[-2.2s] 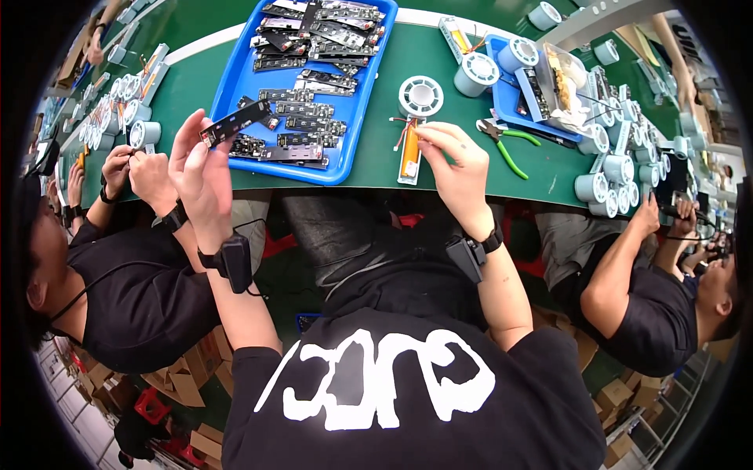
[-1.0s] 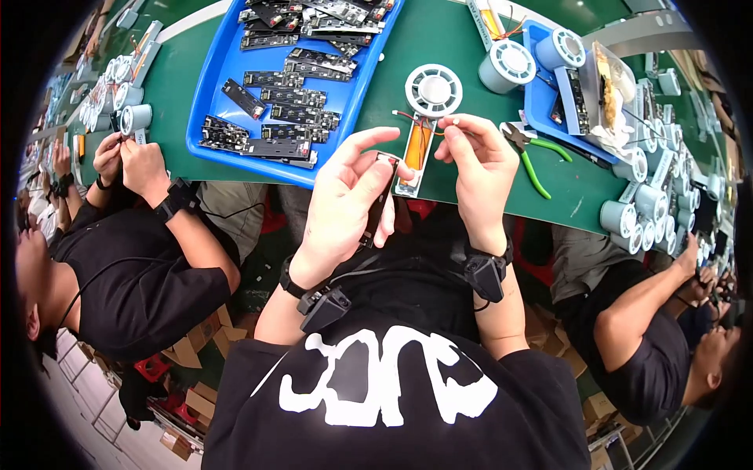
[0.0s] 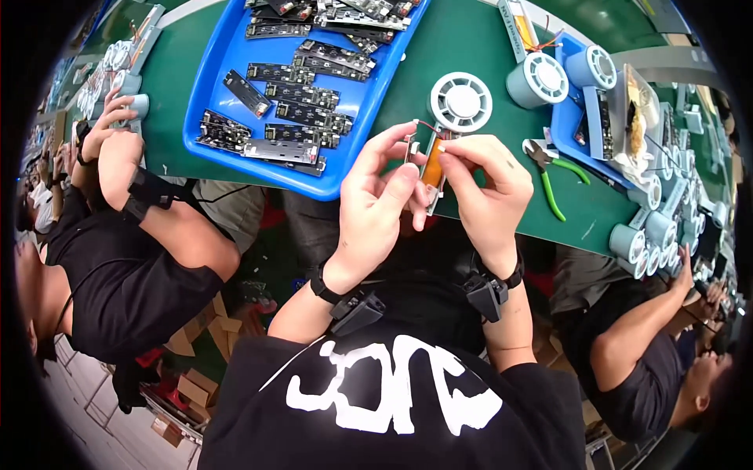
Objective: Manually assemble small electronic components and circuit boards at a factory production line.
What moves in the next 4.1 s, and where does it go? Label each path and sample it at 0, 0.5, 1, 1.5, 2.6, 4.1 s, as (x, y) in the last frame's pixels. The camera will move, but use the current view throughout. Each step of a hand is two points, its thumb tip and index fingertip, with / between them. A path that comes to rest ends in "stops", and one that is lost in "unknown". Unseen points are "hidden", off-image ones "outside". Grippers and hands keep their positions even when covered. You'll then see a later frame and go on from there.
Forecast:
black circuit board: (408, 164) (408, 174) (405, 183) (393, 186) (411, 175) (413, 182)
left hand: (408, 162)/(405, 122) (410, 166)/(411, 128) (406, 165)/(413, 130) (370, 146)/(407, 132) (415, 168)/(420, 131) (410, 174)/(428, 149)
right hand: (444, 154)/(444, 143) (442, 156)/(437, 142) (442, 153)/(441, 137) (438, 157)/(430, 138) (433, 153)/(438, 144) (432, 160)/(439, 147)

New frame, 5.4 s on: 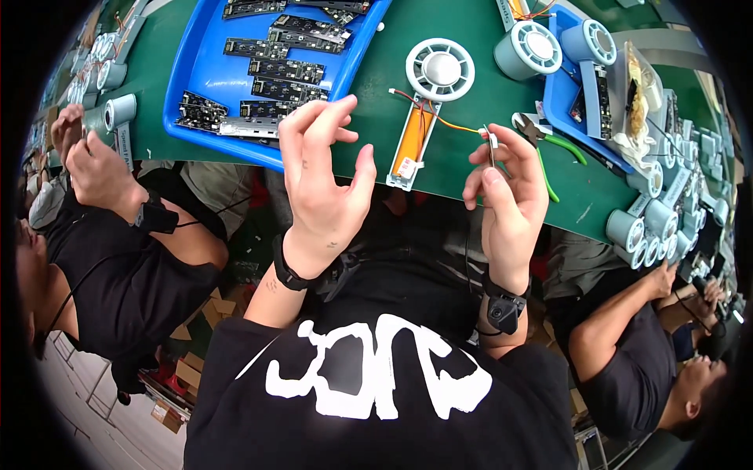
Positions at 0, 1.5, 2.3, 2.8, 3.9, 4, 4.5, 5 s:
black circuit board: (491, 162) (482, 171) (477, 164) (480, 158) (504, 152) (506, 153) (502, 149) (488, 140)
left hand: (371, 145)/(369, 105) (414, 159)/(438, 145) (449, 138)/(460, 125) (456, 143)/(465, 129) (459, 143)/(447, 144) (462, 144)/(450, 143) (470, 142)/(457, 136) (394, 126)/(394, 98)
right hand: (486, 169)/(491, 127) (488, 158)/(476, 122) (471, 169)/(481, 127) (467, 172)/(485, 132) (499, 168)/(503, 136) (501, 170)/(504, 138) (502, 156)/(506, 122) (489, 141)/(489, 111)

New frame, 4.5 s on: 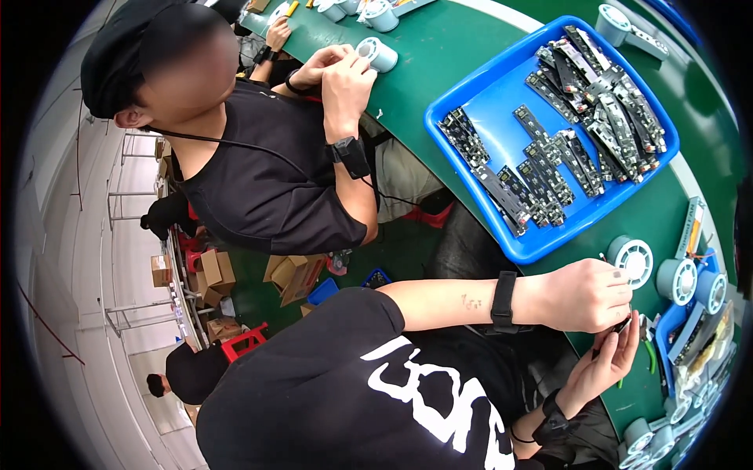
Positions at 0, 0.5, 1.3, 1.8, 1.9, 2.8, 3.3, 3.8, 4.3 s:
left hand: (610, 316)/(607, 307) (582, 274)/(599, 260) (598, 280)/(606, 266) (607, 301)/(614, 299) (608, 301)/(614, 299) (607, 299)/(611, 296) (611, 303)/(616, 297) (611, 303)/(620, 298) (617, 309)/(619, 297)
right hand: (614, 334)/(632, 312) (615, 321)/(630, 299) (619, 319)/(637, 300) (598, 320)/(627, 305) (597, 321)/(626, 307) (600, 323)/(623, 303) (600, 326)/(620, 302) (604, 328)/(622, 301) (617, 330)/(632, 305)

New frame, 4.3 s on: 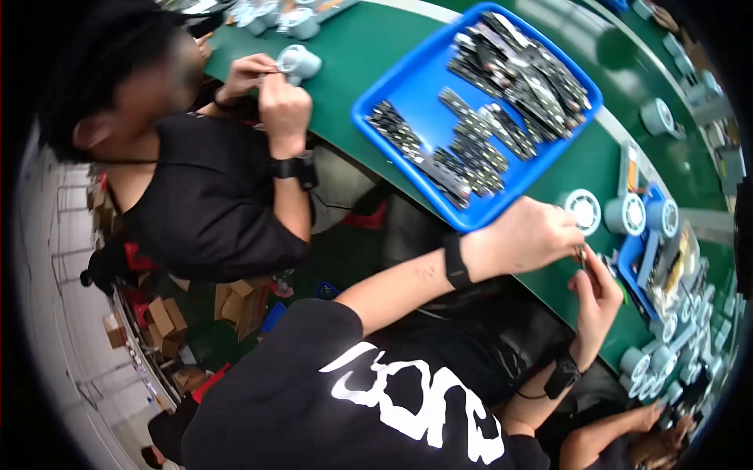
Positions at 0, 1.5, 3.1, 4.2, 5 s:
black circuit board: (584, 263) (562, 254) (592, 276) (558, 251) (552, 256)
light blue handheld fan: (569, 226) (569, 226) (568, 228) (548, 211) (559, 223)
left hand: (570, 248)/(569, 237) (551, 225)/(553, 219) (559, 260)/(562, 247) (545, 238)/(547, 223) (538, 240)/(551, 231)
right hand: (576, 269)/(582, 243) (557, 253)/(572, 235) (587, 285)/(600, 265) (556, 260)/(575, 240) (547, 251)/(566, 234)

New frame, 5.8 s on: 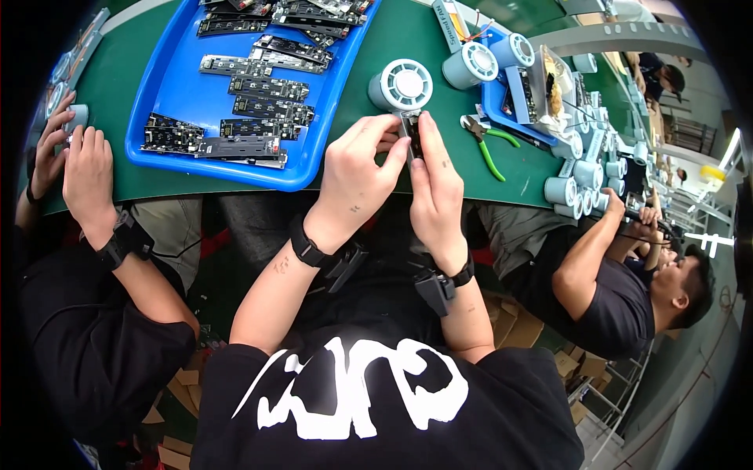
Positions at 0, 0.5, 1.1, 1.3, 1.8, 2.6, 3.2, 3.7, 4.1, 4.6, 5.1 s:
black circuit board: (414, 139) (409, 134) (408, 136) (407, 136) (420, 146) outside outside outside hidden hidden hidden
light blue handheld fan: (406, 113) (403, 107) (400, 105) (401, 106) (411, 109) outside outside outside hidden hidden hidden
light blue handheld fan: (462, 51) (462, 51) (462, 51) (462, 51) (462, 51) (462, 51) (449, 42) (431, 91) (425, 97) stops
black circuit board: (234, 66) (234, 66) (234, 66) (234, 66) (234, 66) (234, 66) (234, 66) (226, 70) (188, 98) (394, 209) (356, 137)
left hand: (404, 137)/(401, 121) (415, 129)/(388, 117) (412, 131)/(388, 118) (410, 133)/(388, 122) (399, 136)/(391, 129) (387, 140)/(386, 135) (398, 148)/(398, 145) (219, 75)/(223, 52) (195, 107)/(191, 91) (385, 207)/(379, 184) (391, 133)/(379, 119)
right hand: (411, 155)/(422, 116) (411, 158)/(419, 112) (410, 158)/(416, 113) (408, 162)/(417, 116) (400, 166)/(427, 117) outside (429, 34)/(435, 19) (419, 138)/(400, 129) (402, 240)/(407, 222) (389, 218)/(398, 196) (431, 107)/(437, 86)

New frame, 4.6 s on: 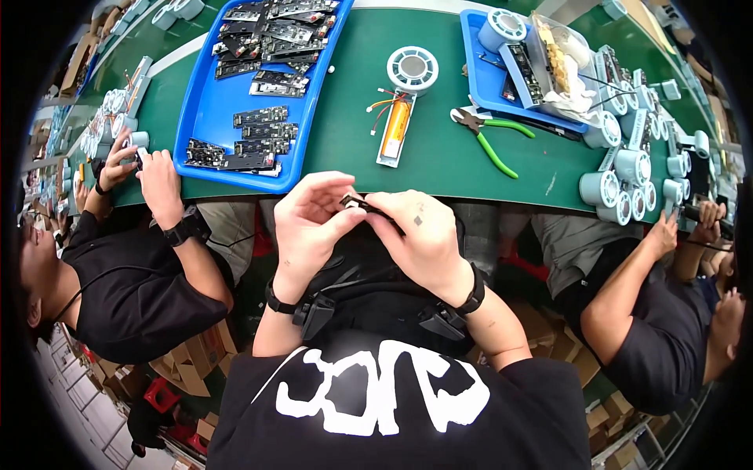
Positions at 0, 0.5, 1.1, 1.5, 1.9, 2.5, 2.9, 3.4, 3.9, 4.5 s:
black circuit board: (369, 209) (334, 145) (339, 117) (353, 116) (351, 129) (347, 148) (343, 143) (356, 125) (359, 123) (363, 123)
left hand: (360, 207)/(357, 187) (369, 138)/(361, 127) (373, 104)/(371, 98) (386, 106)/(385, 94) (403, 136)/(408, 119) (343, 116)/(342, 89) (335, 109)/(349, 88) (354, 113)/(365, 97) (356, 112)/(368, 102) (362, 118)/(371, 104)
right hand: (371, 218)/(366, 196) (404, 107)/(403, 85) (415, 127)/(412, 112) (411, 134)/(407, 116) (407, 125)/(404, 112) (389, 121)/(383, 107) (384, 114)/(377, 102) (376, 113)/(376, 104) (377, 115)/(376, 107) (380, 117)/(381, 110)

